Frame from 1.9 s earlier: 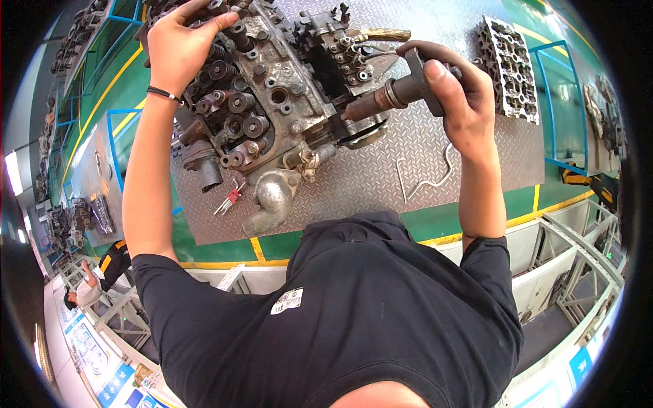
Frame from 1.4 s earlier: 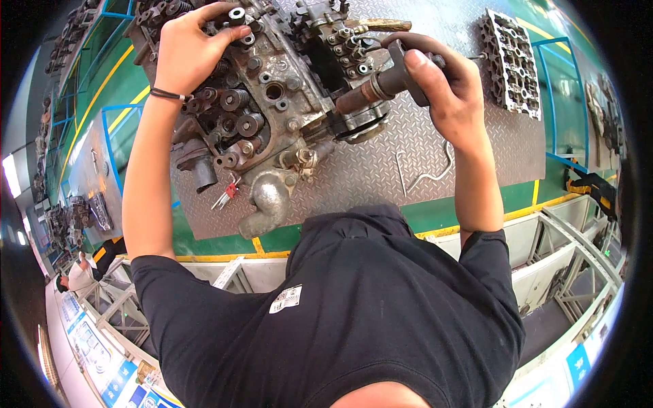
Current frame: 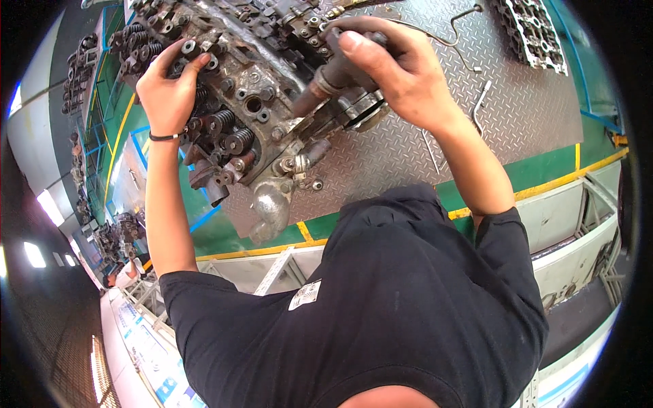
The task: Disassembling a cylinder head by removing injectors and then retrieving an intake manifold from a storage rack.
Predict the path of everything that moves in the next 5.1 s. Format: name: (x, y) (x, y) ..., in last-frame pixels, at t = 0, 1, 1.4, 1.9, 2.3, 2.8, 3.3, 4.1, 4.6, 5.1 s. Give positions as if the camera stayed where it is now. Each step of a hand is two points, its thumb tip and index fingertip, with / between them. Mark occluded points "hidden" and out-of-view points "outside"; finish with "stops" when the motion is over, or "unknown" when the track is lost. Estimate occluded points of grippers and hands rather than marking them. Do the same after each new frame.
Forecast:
fuel injector with rusty nozzle: (338, 73) (245, 114) (239, 98) (240, 91) (183, 55) (188, 61) (197, 55) (197, 45) (200, 53) (200, 53)
dark metal fuel injector: (197, 53) (206, 72) (170, 109) (130, 164) (107, 209) (159, 227) (165, 228) (147, 237) (172, 191) (232, 103)
left hand: (202, 56)/(185, 42) (207, 53)/(197, 36) (211, 50)/(198, 33) (101, 68)/(85, 61) (102, 208)/(85, 205) (155, 231)/(145, 228) (164, 233)/(153, 231) (148, 233)/(131, 231) (172, 170)/(141, 159) (237, 101)/(217, 84)
right hand: (341, 41)/(334, 31) (239, 113)/(242, 74) (235, 89)/(240, 53) (231, 99)/(242, 57) (168, 14)/(198, 11) (177, 37)/(201, 28) (198, 47)/(205, 33) (195, 53)/(198, 30) (370, 87)/(363, 72) (446, 143)/(434, 142)

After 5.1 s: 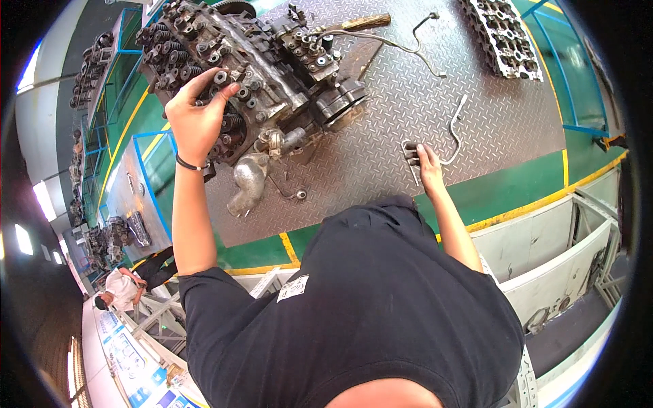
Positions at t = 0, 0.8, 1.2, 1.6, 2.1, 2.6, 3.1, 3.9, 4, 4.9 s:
left hand: (232, 88)/(219, 73) (236, 94)/(234, 77) (234, 93)/(228, 79) (235, 93)/(227, 79) (223, 136)/(204, 114) (201, 175)/(190, 161) (226, 171)/(208, 157) (218, 194)/(209, 182) (225, 211)/(216, 200) (270, 313)/(267, 310)
right hand: (419, 147)/(409, 147) (410, 147)/(402, 150) (411, 147)/(401, 151) (411, 148)/(402, 151) (419, 149)/(412, 150) (416, 164)/(411, 165) (411, 166)/(408, 166) (437, 224)/(436, 229) (432, 231)/(431, 235) (320, 184)/(321, 180)

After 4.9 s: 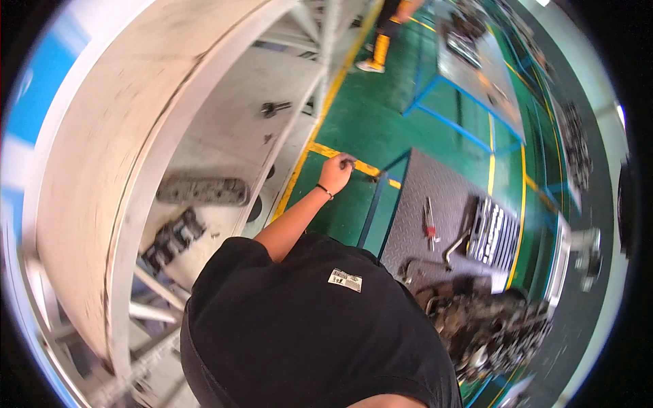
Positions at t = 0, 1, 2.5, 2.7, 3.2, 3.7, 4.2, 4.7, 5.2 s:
long grey valve cover: (202, 191) (202, 191) (226, 188) (226, 191) (226, 193) (228, 191) (234, 192) (232, 184) (217, 174)
left hand: (347, 164)/(352, 162) (212, 251)/(211, 246) (230, 289)/(228, 285) (232, 286)/(231, 281) (228, 281)/(227, 277) (228, 283)/(228, 278) (228, 279)/(228, 274) (227, 279)/(227, 274) (231, 291)/(230, 286)
right hand: (393, 282)/(392, 280) (302, 195)/(302, 179) (254, 171)/(253, 177) (261, 172)/(258, 180) (266, 171)/(257, 185) (267, 174)/(262, 186) (270, 183)/(269, 188) (259, 174)/(258, 175) (245, 178)/(236, 152)

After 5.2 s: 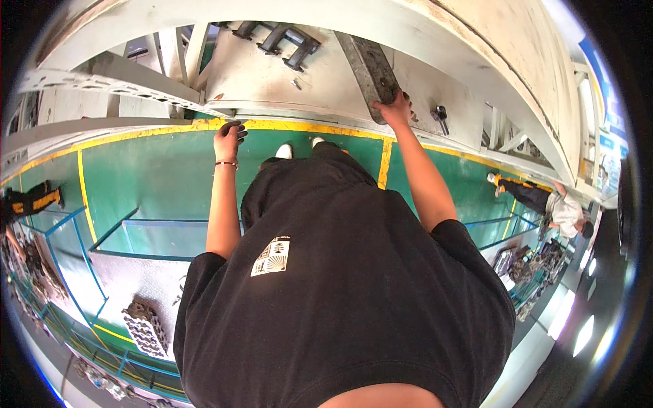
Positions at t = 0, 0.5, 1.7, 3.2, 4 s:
long grey valve cover: (369, 71) (374, 74) (360, 38) stops
black four-port intake manifold: (276, 39) (276, 39) (276, 39) (276, 41) (259, 55)
left hand: (235, 126)/(240, 122) (236, 173)/(237, 167) (216, 241)/(215, 234) (264, 259)/(269, 254) (269, 253)/(270, 249)
right hand: (373, 105)/(397, 89) (372, 103)/(394, 79) (314, 65)/(329, 45) (322, 59)/(326, 59) (305, 54)/(312, 49)

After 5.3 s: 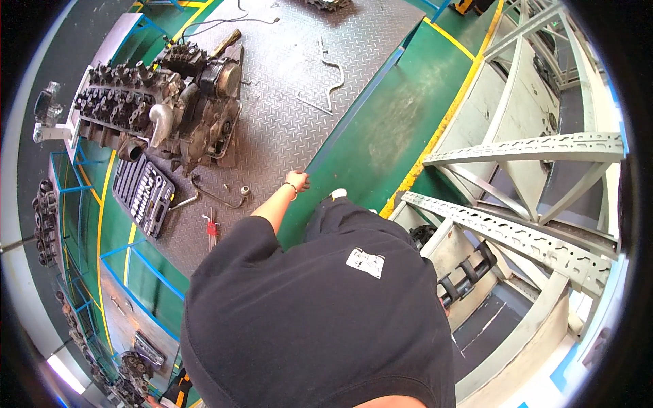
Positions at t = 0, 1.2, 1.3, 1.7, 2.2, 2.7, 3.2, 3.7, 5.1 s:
black four-port intake manifold: (467, 275) (426, 284) (426, 285) (429, 265) (436, 163) (436, 118) (424, 94) (409, 66) (415, 28)
left hand: (306, 175)/(307, 175) (248, 200)/(251, 200) (247, 199)/(250, 199) (260, 190)/(264, 189) (273, 165)/(275, 164) (260, 167)/(263, 166) (278, 196)/(281, 197) (294, 164)/(297, 165) (291, 140)/(292, 142)
right hand: (437, 299)/(441, 300) (397, 311)/(398, 302) (396, 312)/(396, 302) (411, 288)/(398, 278) (441, 192)/(420, 193) (442, 116)/(430, 121) (428, 92)/(418, 96) (413, 67)/(405, 72) (411, 24)/(408, 25)

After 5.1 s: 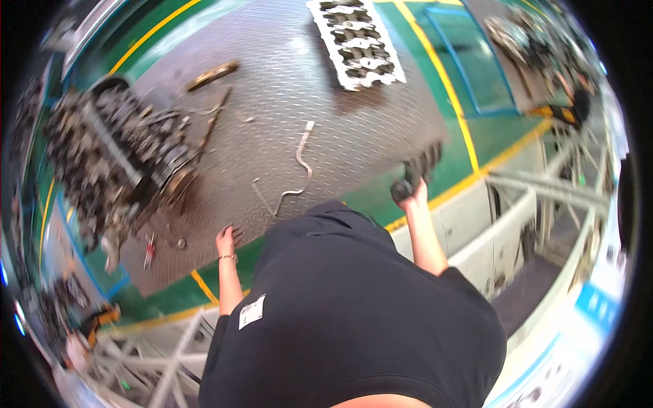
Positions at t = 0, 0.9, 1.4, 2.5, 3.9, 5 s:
black four-port intake manifold: (417, 171) (356, 108) (328, 102) (188, 104) (116, 91) (206, 142)
left hand: (230, 227)/(232, 223) (223, 227)/(227, 224) (218, 221)/(221, 217) (212, 248)/(216, 246) (213, 237)/(215, 233) (221, 214)/(188, 190)
right hand: (416, 169)/(411, 168) (383, 158)/(342, 151) (358, 170)/(320, 158) (211, 161)/(215, 129) (181, 105)/(177, 68) (211, 74)/(186, 93)

